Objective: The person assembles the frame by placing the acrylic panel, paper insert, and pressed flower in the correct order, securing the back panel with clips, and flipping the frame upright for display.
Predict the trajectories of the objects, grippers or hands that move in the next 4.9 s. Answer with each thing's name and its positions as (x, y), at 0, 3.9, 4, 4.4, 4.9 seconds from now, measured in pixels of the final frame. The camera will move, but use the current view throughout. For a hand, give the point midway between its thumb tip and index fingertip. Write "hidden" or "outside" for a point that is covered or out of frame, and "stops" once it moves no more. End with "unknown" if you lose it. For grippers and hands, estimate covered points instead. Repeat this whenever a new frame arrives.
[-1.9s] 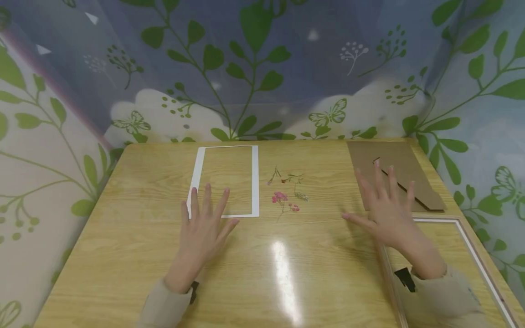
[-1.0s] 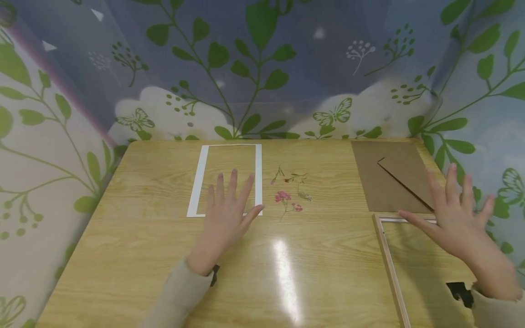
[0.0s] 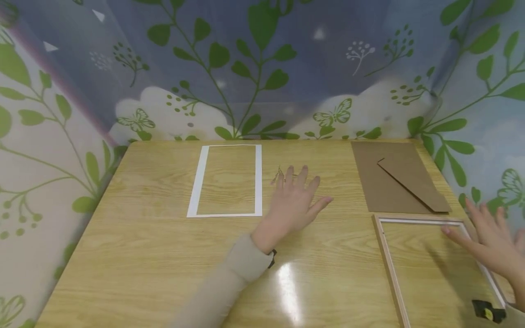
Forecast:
wooden picture frame: (444, 276) (367, 276) (362, 275) (342, 276) (322, 275)
left hand: (322, 187) (316, 255) (312, 255) (293, 259) (277, 258)

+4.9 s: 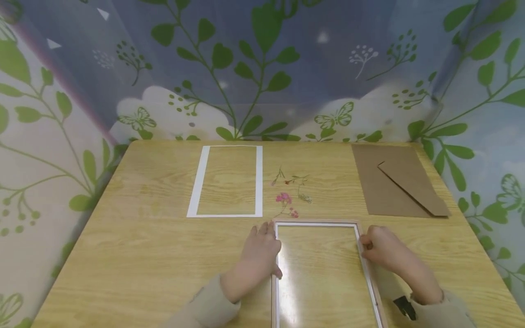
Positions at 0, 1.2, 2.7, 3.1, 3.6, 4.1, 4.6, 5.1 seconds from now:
wooden picture frame: (323, 277) (314, 272) (302, 266) stops
left hand: (277, 259) (266, 256) (260, 239) (260, 236) (262, 234) (254, 229) (201, 181) (152, 175)
right hand: (365, 244) (352, 245) (336, 245) (336, 243) (338, 238) (339, 238) unknown

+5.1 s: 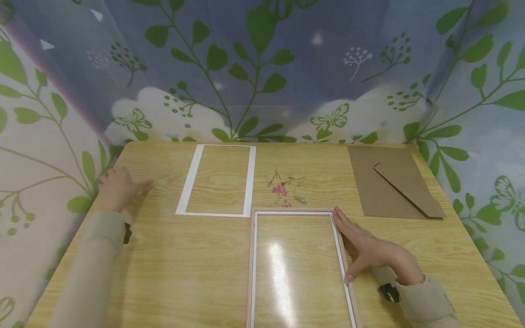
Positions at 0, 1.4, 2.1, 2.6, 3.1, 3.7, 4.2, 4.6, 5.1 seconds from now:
clear acrylic panel: (149, 179) (146, 180) (143, 181) (143, 181) (142, 182) (143, 178) (133, 164) (163, 157) (225, 172)
left hand: (147, 177) (126, 186) (127, 189) (130, 184) (127, 183) (124, 176) (109, 145) (127, 135) (182, 166)

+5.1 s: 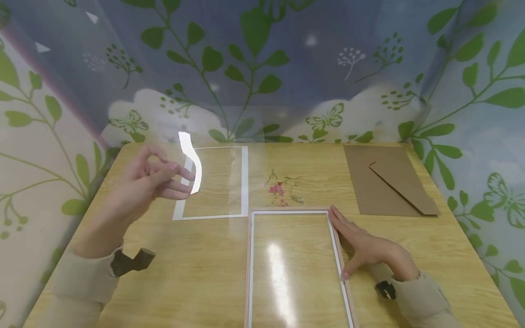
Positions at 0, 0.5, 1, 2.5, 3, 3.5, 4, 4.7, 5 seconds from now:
clear acrylic panel: (220, 171) (252, 215) (273, 247) (295, 263) stops
left hand: (178, 166) (214, 202) (241, 227) (267, 247) (266, 252) (258, 254) (258, 251) (265, 274) (265, 276)

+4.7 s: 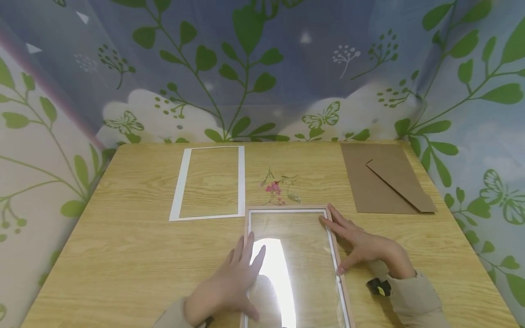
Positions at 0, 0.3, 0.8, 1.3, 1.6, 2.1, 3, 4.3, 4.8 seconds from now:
white paper border insert: (211, 182) (211, 182) (211, 182) (211, 182) (211, 182) (211, 182) (205, 182) (193, 183) (194, 182)
left hand: (262, 274) (262, 275) (261, 275) (258, 248) (238, 211) (193, 176) (184, 181) (166, 181) (163, 181)

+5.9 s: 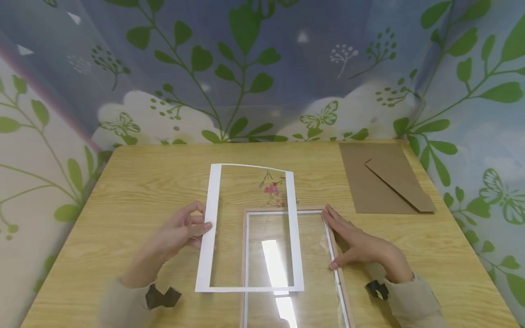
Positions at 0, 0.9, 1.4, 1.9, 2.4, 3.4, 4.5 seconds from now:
white paper border insert: (251, 226) (286, 263) (288, 265) stops
left hand: (213, 220) (246, 259) (249, 259) (248, 260) (250, 261) (249, 255) (254, 254)

